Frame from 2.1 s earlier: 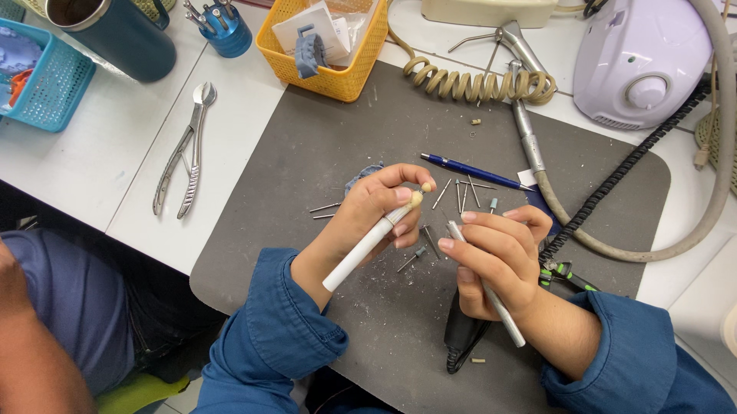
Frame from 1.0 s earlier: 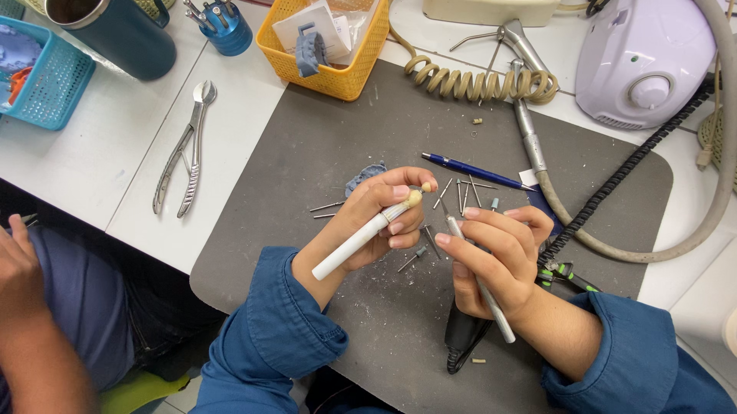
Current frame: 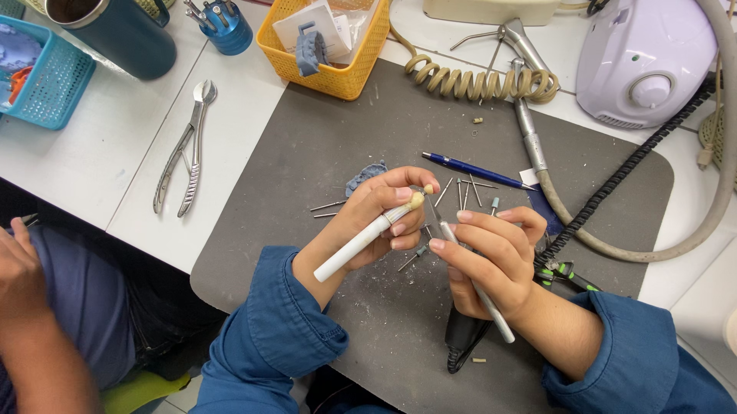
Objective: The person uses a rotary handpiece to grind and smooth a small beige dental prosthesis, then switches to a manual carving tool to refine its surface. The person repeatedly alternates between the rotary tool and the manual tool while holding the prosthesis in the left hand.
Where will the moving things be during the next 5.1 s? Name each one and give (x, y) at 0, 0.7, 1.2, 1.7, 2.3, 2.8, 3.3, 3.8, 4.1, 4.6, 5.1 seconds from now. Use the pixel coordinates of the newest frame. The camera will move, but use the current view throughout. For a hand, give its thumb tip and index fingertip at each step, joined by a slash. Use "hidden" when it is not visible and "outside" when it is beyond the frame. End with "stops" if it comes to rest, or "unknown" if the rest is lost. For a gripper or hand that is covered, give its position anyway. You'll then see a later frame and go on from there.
white carving tool with beige-wrapped tip: (367, 237) (367, 237) (372, 236) (371, 236) (373, 238) (374, 240) (374, 241) (373, 238) (373, 237) (374, 236) (383, 238)

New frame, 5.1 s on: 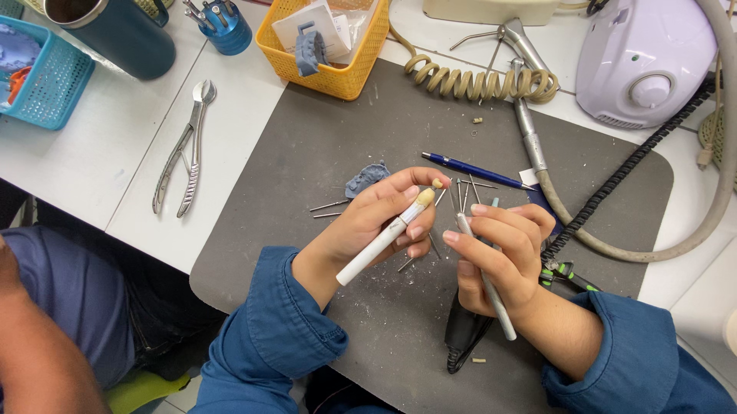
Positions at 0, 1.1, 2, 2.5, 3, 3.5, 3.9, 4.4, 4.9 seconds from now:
small beige dental prosthesis: (436, 183) (434, 184) (430, 190) (431, 188) (433, 189) (433, 189) (432, 189) (409, 163) (389, 162)
white carving tool with beige-wrapped tip: (386, 237) (378, 235) (376, 240) (375, 238) (386, 245) (385, 243) (382, 241) (401, 222) (403, 216)
silver craft knife: (485, 274) (483, 276) (482, 276) (482, 278) (480, 277) (480, 278) (480, 278) (473, 235) (423, 234)
left hand: (413, 189)/(446, 183) (411, 189)/(441, 179) (411, 183)/(436, 189) (409, 181)/(436, 188) (411, 184)/(442, 186) (411, 183)/(442, 185) (409, 181)/(439, 185) (398, 171)/(418, 162) (386, 168)/(397, 162)
right hand: (460, 248)/(452, 239) (457, 253)/(446, 240) (459, 255)/(446, 241) (459, 255)/(445, 243) (457, 252)/(445, 241) (457, 253)/(445, 242) (456, 256)/(445, 243) (454, 219)/(447, 198) (475, 241)/(451, 210)

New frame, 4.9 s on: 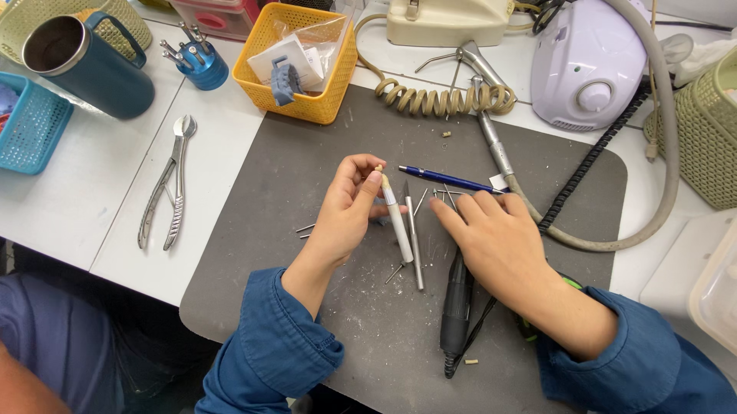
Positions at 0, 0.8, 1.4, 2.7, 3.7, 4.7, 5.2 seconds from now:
small beige dental prosthesis: (379, 168) (384, 173) (408, 201) (451, 215) (451, 219) (451, 217) (450, 224)
white carving tool with beige-wrapped tip: (396, 216) (401, 225) (402, 175) stops
black rotary handpiece: (457, 301) (453, 290) (540, 285) (523, 240) (519, 247) (524, 247) (520, 252)
left hand: (377, 173)/(386, 167) (382, 180)/(383, 170) (400, 206)/(405, 195) (441, 218)/(446, 210) stops
right hand: (463, 231)/(439, 205) (453, 238)/(445, 232) (481, 236)/(511, 217) (478, 247)/(506, 218) (471, 250)/(500, 221) (478, 248)/(504, 218) (469, 254)/(496, 225)

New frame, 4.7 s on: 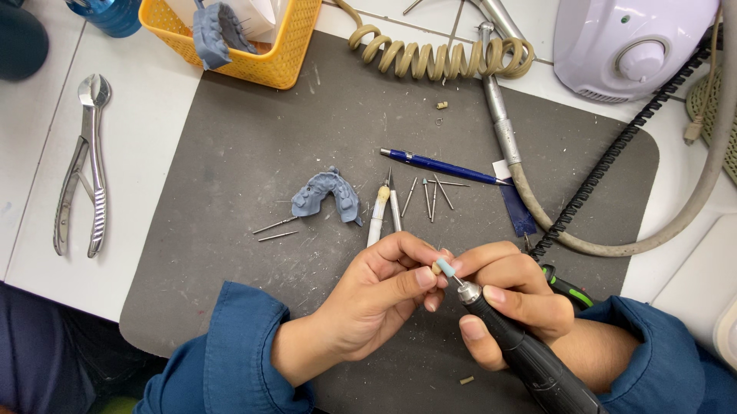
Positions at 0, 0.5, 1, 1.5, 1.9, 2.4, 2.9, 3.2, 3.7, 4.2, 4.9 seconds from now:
right hand: (466, 314)/(502, 290) (456, 320)/(490, 297) (456, 320)/(491, 297) (461, 317)/(498, 294) (453, 320)/(491, 300) (453, 323)/(493, 301) (472, 316)/(511, 291) (473, 315)/(512, 291) (465, 319)/(503, 294) stops

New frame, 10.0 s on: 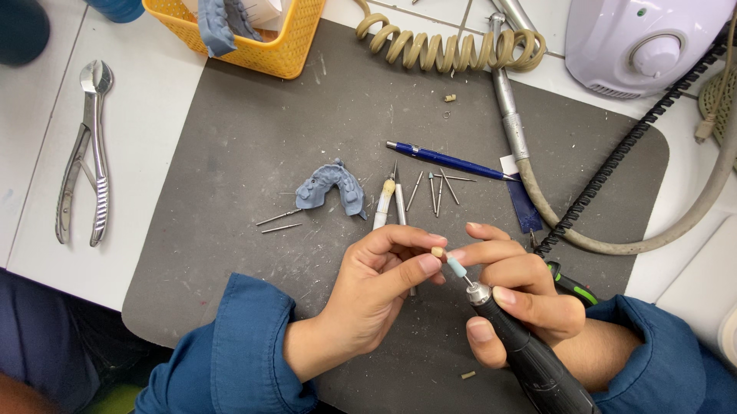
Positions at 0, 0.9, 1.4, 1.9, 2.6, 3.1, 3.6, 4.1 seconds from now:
small beige dental prosthesis: (438, 252) (442, 266) stops
left hand: (427, 261)/(434, 244) (432, 273)/(441, 256) (432, 275)/(439, 261) stops

